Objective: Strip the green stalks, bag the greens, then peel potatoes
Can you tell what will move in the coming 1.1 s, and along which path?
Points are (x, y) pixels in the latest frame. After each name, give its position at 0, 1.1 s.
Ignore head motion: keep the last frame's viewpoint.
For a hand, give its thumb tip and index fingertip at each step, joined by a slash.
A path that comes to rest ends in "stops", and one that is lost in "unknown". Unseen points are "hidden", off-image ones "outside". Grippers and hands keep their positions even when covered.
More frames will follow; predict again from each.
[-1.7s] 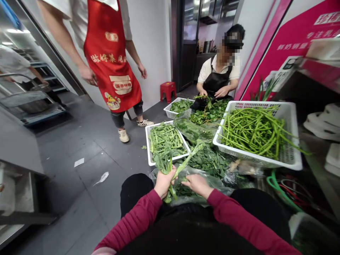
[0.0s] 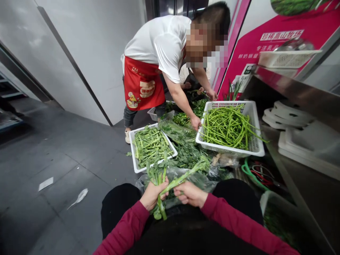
right hand: (174, 185)/(179, 185) (188, 171)/(188, 169)

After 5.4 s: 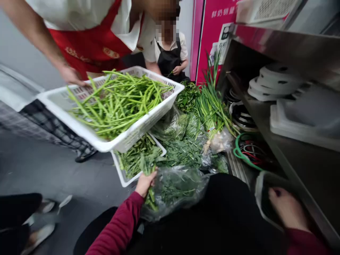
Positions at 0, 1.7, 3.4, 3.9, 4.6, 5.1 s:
bunch of leafy green stalks: (149, 178) (155, 209) (159, 208) (170, 201) (167, 199) (170, 197)
left hand: (157, 171)/(156, 172) (168, 213)/(166, 208) (173, 212)/(166, 203) (177, 209)/(171, 205) stops
right hand: (262, 183)/(262, 187) (183, 195)/(178, 188) (182, 188)/(183, 187) (184, 209)/(182, 198) (177, 212)/(179, 215) unknown

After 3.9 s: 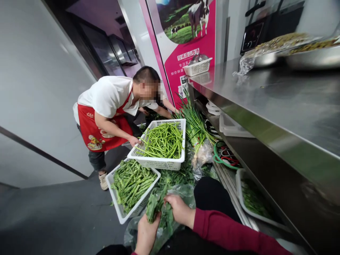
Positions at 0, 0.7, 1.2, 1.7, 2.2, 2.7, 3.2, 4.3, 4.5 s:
bunch of leafy green stalks: (155, 205) (153, 206) (158, 206) (160, 210) (144, 227) (134, 224) (129, 193) (146, 221) (141, 222)
clear plastic bag of greens: (165, 220) (165, 220) (165, 220) (165, 220) (165, 220) (172, 212) (169, 212) (173, 216) (173, 216)
left hand: (160, 210)/(158, 212) (161, 212)/(160, 214) (162, 215)/(160, 217) (162, 219)/(162, 219) (150, 207)/(149, 211) (133, 201)/(132, 206) (132, 180)/(131, 184) (148, 207)/(155, 214) (146, 212)/(154, 218)
right hand: (165, 209)/(163, 199) (159, 211)/(164, 217) unknown

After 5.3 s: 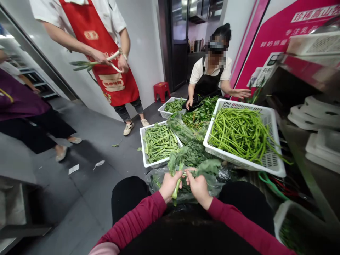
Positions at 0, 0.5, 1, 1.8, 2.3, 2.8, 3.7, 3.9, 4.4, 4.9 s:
bunch of leafy green stalks: (177, 174) (175, 172) (175, 179) (179, 183) (164, 153) hidden hidden hidden hidden hidden
green stalk with floret: hidden hidden hidden hidden hidden hidden (183, 166) (185, 169) (190, 175) (175, 164)
left hand: (183, 170)/(184, 179) (180, 169)/(182, 171) (185, 176)/(183, 178) (183, 179)/(187, 187) (168, 146)/(170, 151) unknown
right hand: (187, 169)/(186, 176) (188, 166)/(188, 166) (185, 181)/(183, 181) (188, 171)/(190, 173) (189, 180)/(187, 180) (194, 189)/(189, 182) (188, 162)/(190, 162) (189, 166)/(189, 164) (195, 176)/(195, 178) (189, 170)/(187, 172)

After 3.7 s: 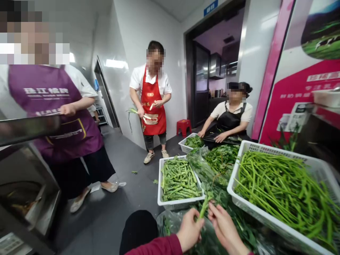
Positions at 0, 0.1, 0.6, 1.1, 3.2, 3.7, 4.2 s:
green stalk with floret: (203, 209) (206, 212) (212, 224) (195, 202) hidden hidden hidden
clear plastic bag of greens: (186, 230) (186, 230) (186, 230) (186, 230) (207, 238) (203, 213) (205, 213)
left hand: (205, 221)/(201, 220) (207, 225)/(203, 227) (215, 238)/(206, 243) (202, 210)/(200, 217) unknown
right hand: (210, 203)/(212, 206) (210, 208)/(211, 208) (218, 225)/(219, 230) (210, 214)/(209, 218) outside (221, 222)/(216, 214) (216, 213)/(213, 207)

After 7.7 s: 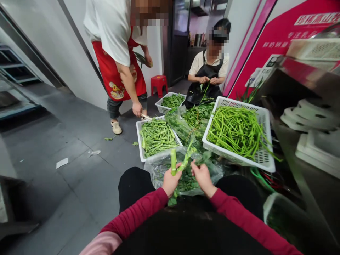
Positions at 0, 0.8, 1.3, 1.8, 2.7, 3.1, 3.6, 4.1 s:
thick green stalk with floret: (185, 160) (186, 162) (187, 164) (189, 179) hidden hidden hidden hidden
thick leafy green stalk: (173, 174) (172, 174) (172, 174) (171, 176) (174, 160) (192, 175) (204, 185) (197, 163)

